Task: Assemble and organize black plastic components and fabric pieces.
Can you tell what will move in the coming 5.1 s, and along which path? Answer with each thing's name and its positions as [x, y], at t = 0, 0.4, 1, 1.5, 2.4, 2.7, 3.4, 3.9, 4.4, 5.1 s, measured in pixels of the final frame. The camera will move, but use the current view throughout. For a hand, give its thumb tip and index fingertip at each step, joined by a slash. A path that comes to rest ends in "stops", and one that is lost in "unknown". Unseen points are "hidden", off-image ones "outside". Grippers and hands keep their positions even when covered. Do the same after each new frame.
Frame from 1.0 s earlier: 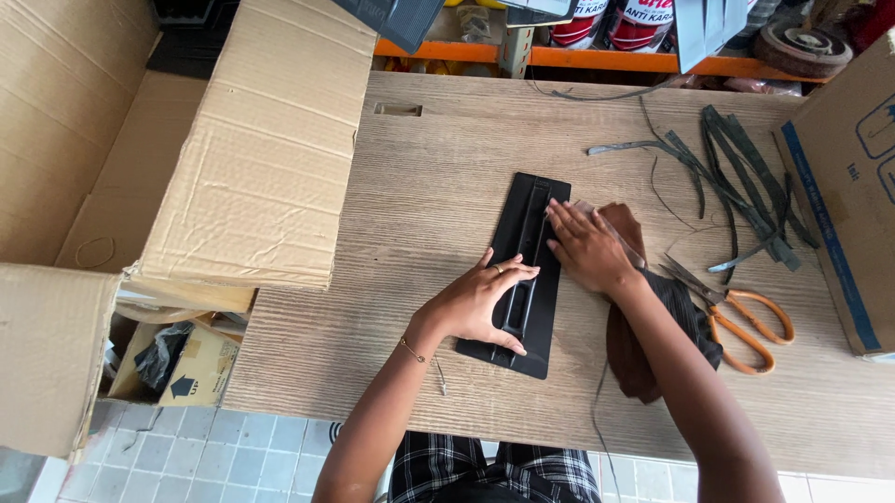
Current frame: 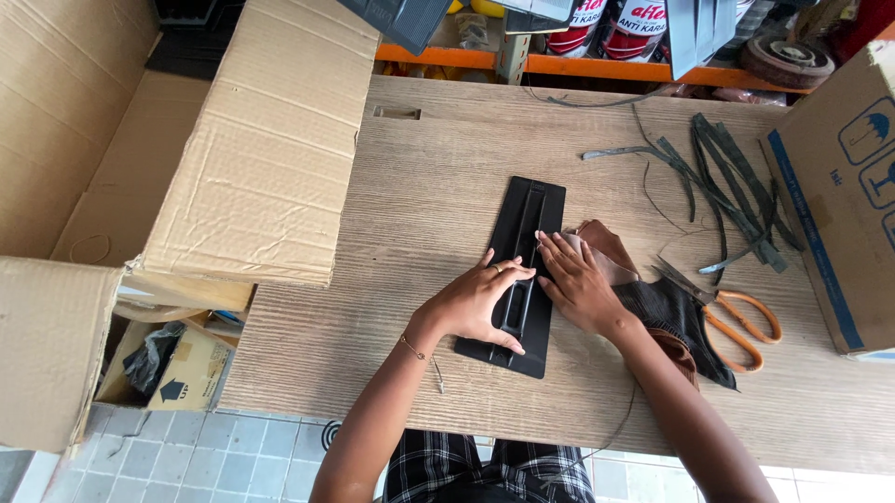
brown and black cloth: [646, 307] [644, 295] [630, 291] [633, 286] [634, 290] [625, 283] [631, 295] [631, 287] [623, 273] [625, 275]
right hand: [543, 278]/[542, 241] [537, 246]/[530, 219] [529, 243]/[527, 217] [529, 229]/[529, 200] [532, 241]/[527, 217] [532, 217]/[530, 191] [533, 264]/[523, 232] [537, 236]/[529, 202] [533, 216]/[532, 187] [525, 210]/[532, 181]

